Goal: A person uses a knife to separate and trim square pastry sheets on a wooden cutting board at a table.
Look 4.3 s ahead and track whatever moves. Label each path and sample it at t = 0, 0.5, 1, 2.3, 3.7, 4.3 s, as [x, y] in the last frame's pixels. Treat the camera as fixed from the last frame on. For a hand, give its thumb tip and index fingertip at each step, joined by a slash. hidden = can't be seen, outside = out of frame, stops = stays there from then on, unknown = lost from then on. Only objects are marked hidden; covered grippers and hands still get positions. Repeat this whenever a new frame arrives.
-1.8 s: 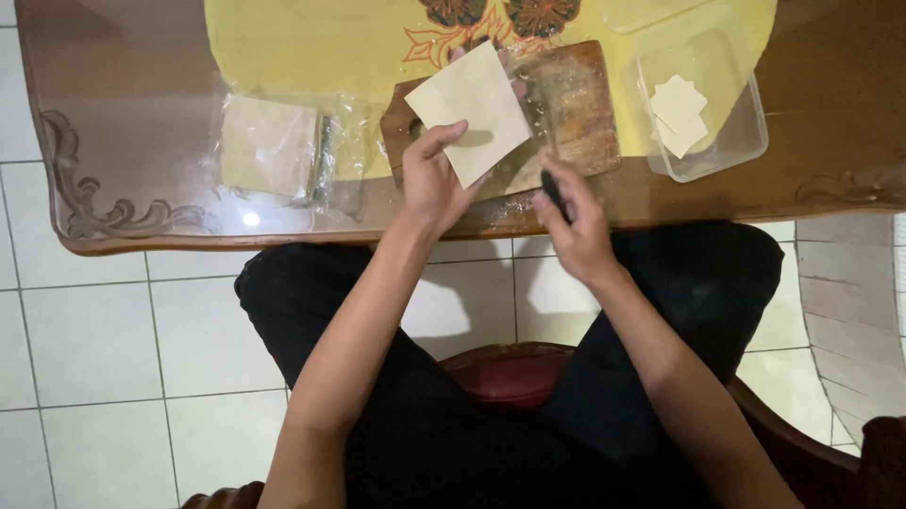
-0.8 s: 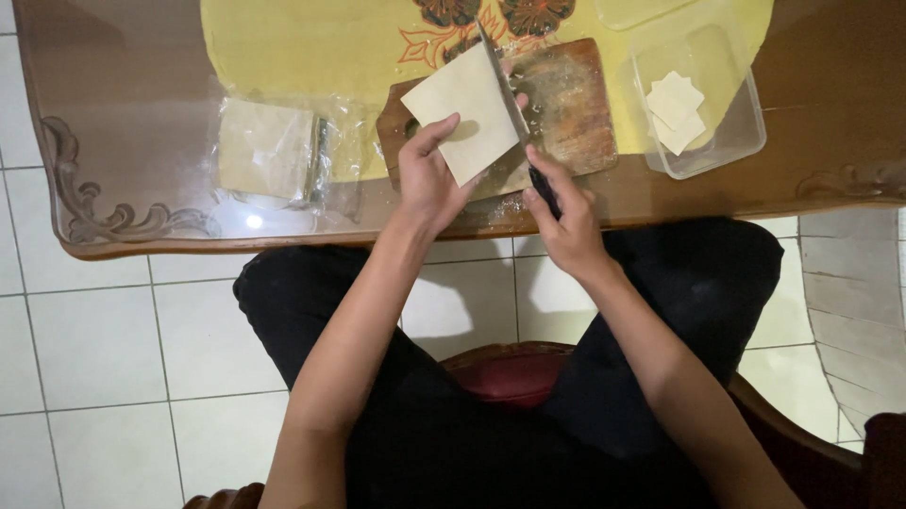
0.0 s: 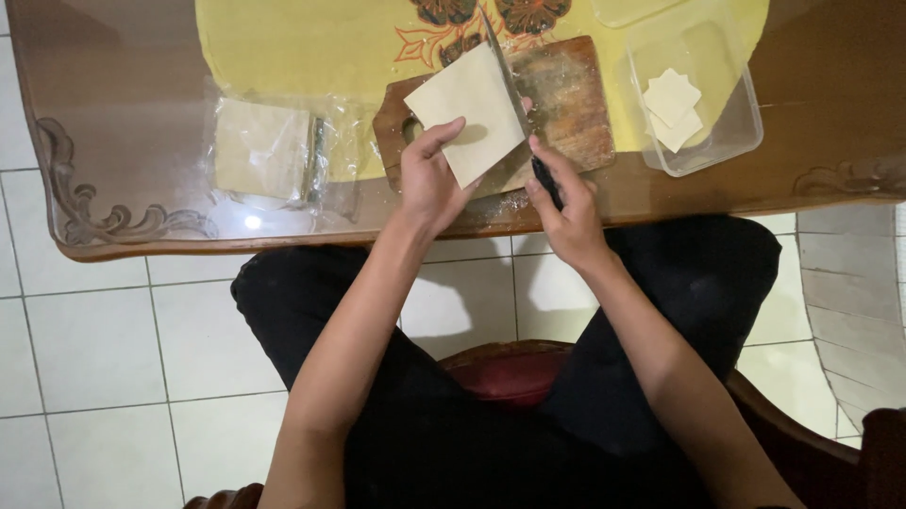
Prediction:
square pastry sheet: [466, 113] [470, 115] [476, 116] [492, 120] [486, 111] [485, 115]
black-handled knife: [521, 116] [509, 127] [534, 124] [582, 94] [528, 136] [522, 145]
left hand: [459, 118]/[481, 103] [460, 126]/[481, 114] [470, 128]/[493, 120] [486, 124]/[519, 103] [477, 127]/[497, 97] [479, 136]/[504, 99]
right hand: [533, 178]/[530, 143] [522, 192]/[520, 153] [541, 182]/[541, 135] [553, 155]/[591, 103] [552, 184]/[540, 152] [535, 189]/[526, 157]

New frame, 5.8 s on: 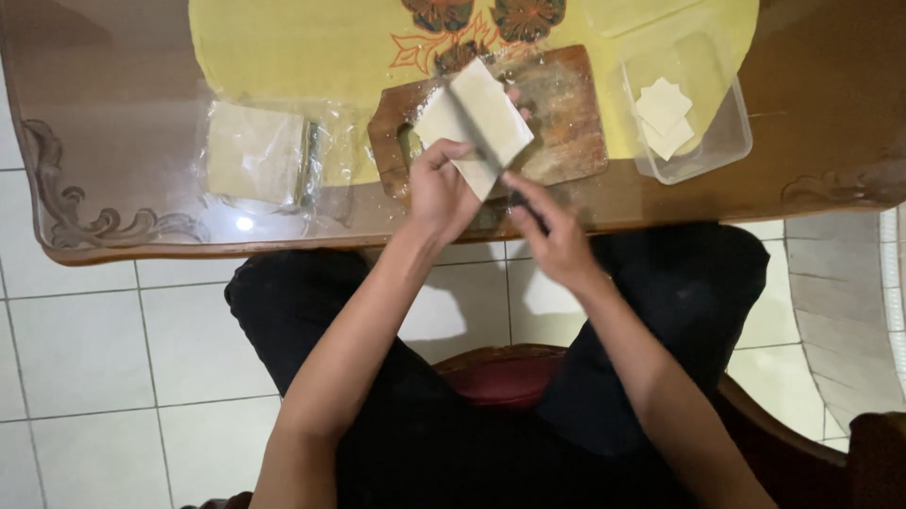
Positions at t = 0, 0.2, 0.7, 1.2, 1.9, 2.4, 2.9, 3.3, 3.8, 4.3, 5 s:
square pastry sheet: [474, 124] [471, 125] [476, 125] [468, 120] [471, 120] [459, 115] [457, 113] [455, 115] [458, 114] [455, 116] [455, 108]
black-handled knife: [494, 161] [516, 149] [507, 148] [505, 152] [492, 149] [507, 138] [515, 139] [522, 127] [515, 144] [499, 139] [511, 135]
left hand: [474, 137]/[504, 109] [466, 140]/[494, 115] [474, 159]/[487, 134] [471, 141]/[486, 130] [470, 142]/[485, 134] [461, 136]/[480, 112] [451, 145]/[468, 124] [456, 146]/[475, 125] [453, 145]/[469, 127] [448, 142]/[459, 130] [446, 143]/[456, 127]
right hand: [512, 205]/[503, 171] [530, 192]/[524, 158] [531, 194]/[522, 156] [523, 198]/[513, 166] [517, 204]/[508, 172] [524, 193]/[515, 160] [531, 184]/[522, 154] [533, 178]/[526, 145] [530, 185]/[521, 156] [529, 197]/[515, 164] [537, 197]/[524, 160]

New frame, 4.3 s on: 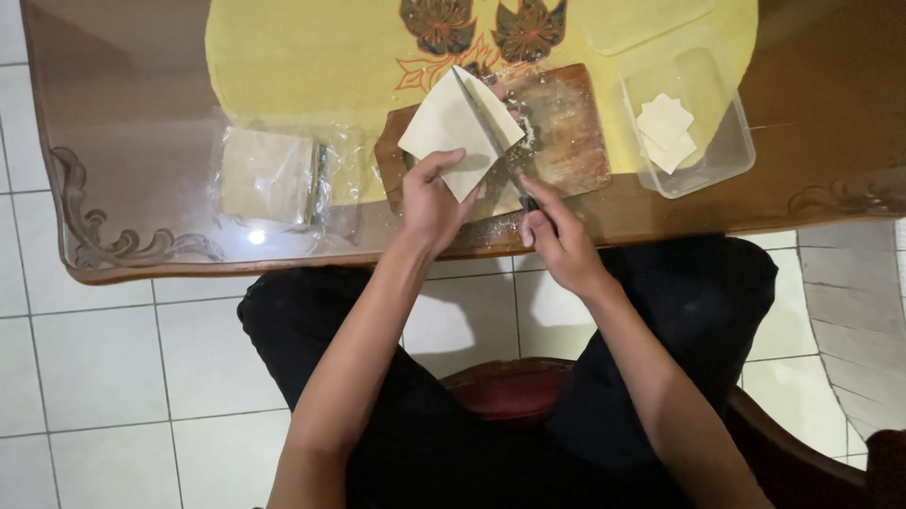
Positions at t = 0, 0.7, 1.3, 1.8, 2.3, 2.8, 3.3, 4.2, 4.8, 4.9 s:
square pastry sheet: [460, 133] [460, 125] [470, 137] [473, 152] [472, 161] [478, 161] [474, 158] [476, 162] [480, 158] [481, 156]
black-handled knife: [503, 156] [515, 152] [509, 162] [508, 173] [518, 161] [507, 168] [529, 156] [533, 156] stops
left hand: [453, 158]/[464, 147] [451, 159]/[461, 143] [458, 171]/[471, 154] [469, 178]/[478, 167] [458, 183]/[463, 166] [463, 185]/[467, 165] [473, 168]/[480, 145] [477, 171]/[488, 153] [480, 157]/[489, 133] [482, 142]/[495, 118]
right hand: [533, 212]/[519, 179] [541, 212]/[528, 176] [540, 215]/[527, 179] [531, 219]/[518, 185] [539, 205]/[529, 168] [529, 215]/[516, 178] [546, 197]/[534, 160] [543, 190]/[534, 150] [543, 197]/[536, 160] [546, 199]/[537, 160]

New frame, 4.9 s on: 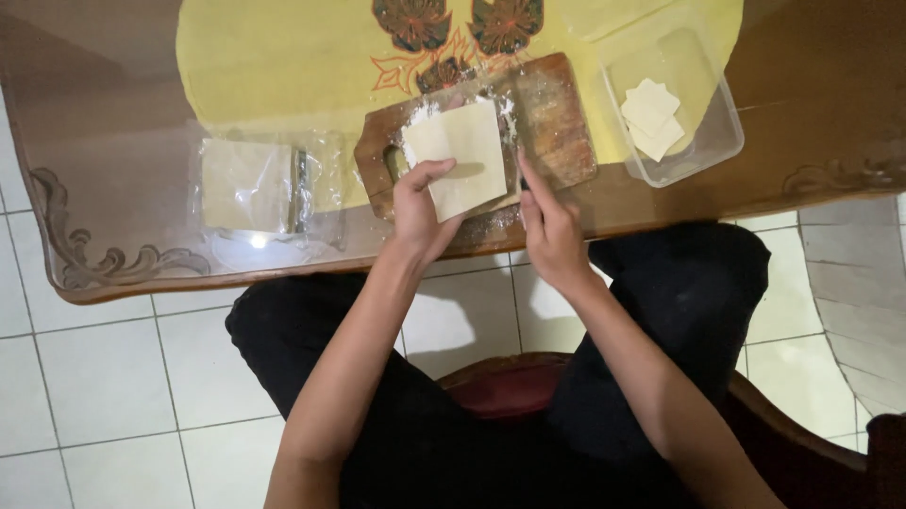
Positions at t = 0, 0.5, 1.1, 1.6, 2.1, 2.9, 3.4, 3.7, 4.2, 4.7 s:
black-handled knife: [517, 153] [538, 155] [514, 168] [496, 173] [470, 169] [465, 172] [488, 172] [479, 175] [513, 162] [514, 161]
left hand: [456, 143]/[470, 117] [457, 165]/[469, 138] [451, 144]/[481, 113] [451, 179]/[466, 171] [453, 182]/[469, 172] [460, 168]/[482, 157] [456, 177]/[475, 164] [457, 181]/[477, 167] [462, 166]/[487, 149] [457, 167]/[483, 150]
right hand: [528, 196]/[516, 157] [535, 189]/[534, 150] [489, 228]/[531, 175] [514, 207]/[499, 178] [497, 217]/[485, 184] [495, 225]/[483, 193] [506, 211]/[497, 179] [498, 218]/[488, 184] [522, 196]/[514, 163] [520, 194]/[509, 161]

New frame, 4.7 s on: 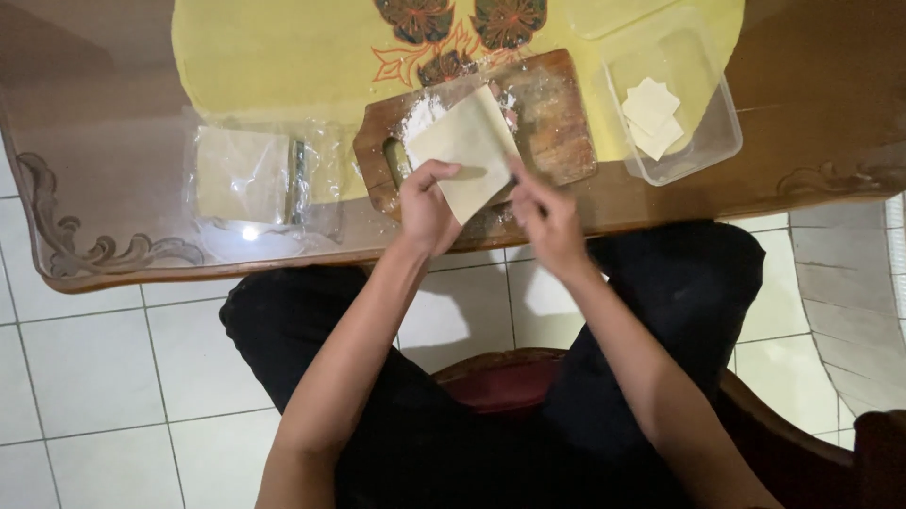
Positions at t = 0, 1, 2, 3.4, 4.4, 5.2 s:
square pastry sheet: [466, 151] [473, 160] [467, 159] [462, 152] [397, 124] [406, 126]
black-handled knife: [514, 158] [469, 174] [460, 166] [543, 130] [502, 160] [506, 162]
left hand: [457, 163]/[483, 146] [459, 160]/[477, 143] [453, 164]/[478, 133] [439, 141]/[468, 98] [359, 127]/[399, 59] [357, 108]/[386, 64]
right hand: [519, 191]/[509, 158] [482, 230]/[483, 186] [487, 219]/[477, 187] [548, 175]/[547, 138] [525, 207]/[517, 161] [527, 190]/[515, 150]

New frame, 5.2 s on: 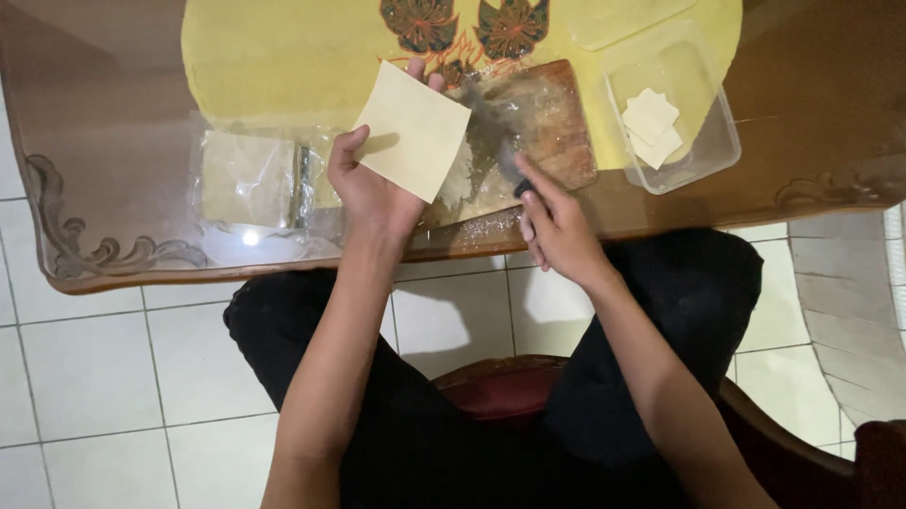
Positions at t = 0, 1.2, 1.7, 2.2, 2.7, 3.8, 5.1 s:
square pastry sheet: [412, 131] [410, 124] [397, 124] [400, 126] [403, 126] [481, 153] [457, 142]
black-handled knife: [510, 167] [526, 182] [518, 208] [574, 185] [526, 203] [547, 111] [496, 147]
left hand: [364, 113]/[393, 71] [365, 121]/[413, 58] [349, 126]/[389, 61] [358, 124]/[393, 64] [362, 123]/[403, 66] [465, 136]/[501, 110] [455, 154]/[482, 126]
right hand: [530, 196]/[518, 156] [543, 236]/[542, 191] [537, 252]/[532, 212] [588, 229]/[586, 188] [546, 249]/[541, 206] [522, 195]/[568, 130] [514, 198]/[505, 161]

